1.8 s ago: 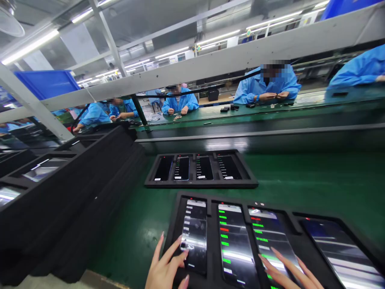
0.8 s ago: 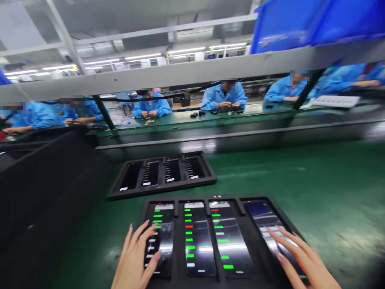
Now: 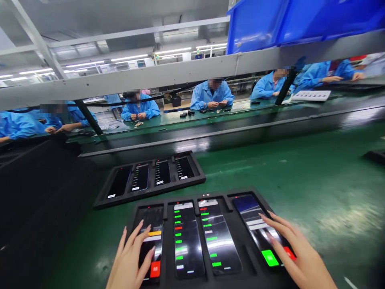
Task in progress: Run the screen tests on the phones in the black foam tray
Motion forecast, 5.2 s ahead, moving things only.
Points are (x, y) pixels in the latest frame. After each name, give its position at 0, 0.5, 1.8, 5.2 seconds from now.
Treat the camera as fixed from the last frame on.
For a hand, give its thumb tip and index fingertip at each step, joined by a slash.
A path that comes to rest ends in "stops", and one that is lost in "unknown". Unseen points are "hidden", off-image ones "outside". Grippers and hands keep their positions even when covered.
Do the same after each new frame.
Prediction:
black smartphone: (149, 243) (149, 243) (120, 263) (148, 244)
black smartphone: (260, 230) (260, 230) (303, 233) (256, 231)
left hand: (152, 245)/(152, 229) (158, 206)/(157, 210) (116, 238)/(110, 230) (135, 262)/(137, 246)
right hand: (270, 234)/(261, 217) (241, 196)/(240, 199) (303, 221)/(305, 208) (239, 249)/(233, 233)

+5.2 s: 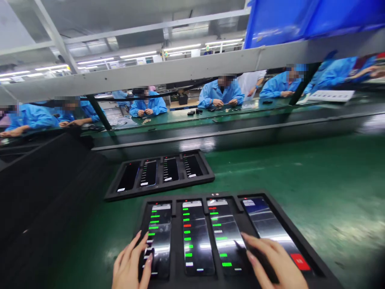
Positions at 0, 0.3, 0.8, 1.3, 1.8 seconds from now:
left hand: (145, 255)/(147, 240) (162, 222)/(154, 214) (167, 227)/(152, 215) (166, 216)/(157, 202) (165, 212)/(159, 203)
right hand: (252, 252)/(247, 235) (260, 217)/(266, 209) (251, 215)/(266, 201) (249, 211)/(263, 202) (249, 212)/(262, 205)

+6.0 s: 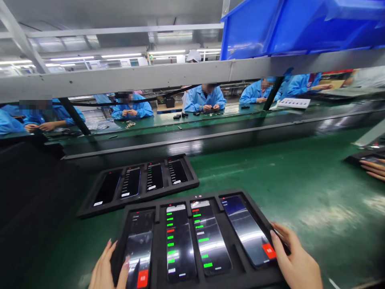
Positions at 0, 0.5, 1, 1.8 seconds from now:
right hand: (273, 234)/(273, 226) (216, 254)/(207, 234) (217, 253)/(207, 236) (229, 258)/(219, 236)

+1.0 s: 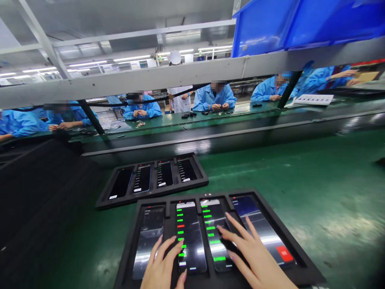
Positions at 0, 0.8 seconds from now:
left hand: (172, 263)/(179, 242) (181, 260)/(189, 233)
right hand: (228, 251)/(218, 234) (241, 256)/(230, 234)

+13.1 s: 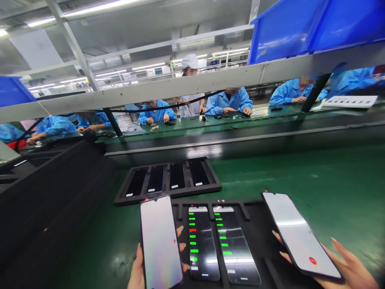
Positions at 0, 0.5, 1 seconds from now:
black smartphone: (299, 234) (302, 235) (308, 237)
left hand: (138, 234)/(172, 229) (145, 243)/(174, 232) unknown
right hand: (322, 231)/(287, 238) (312, 240)/(291, 225) (326, 233)/(295, 222)

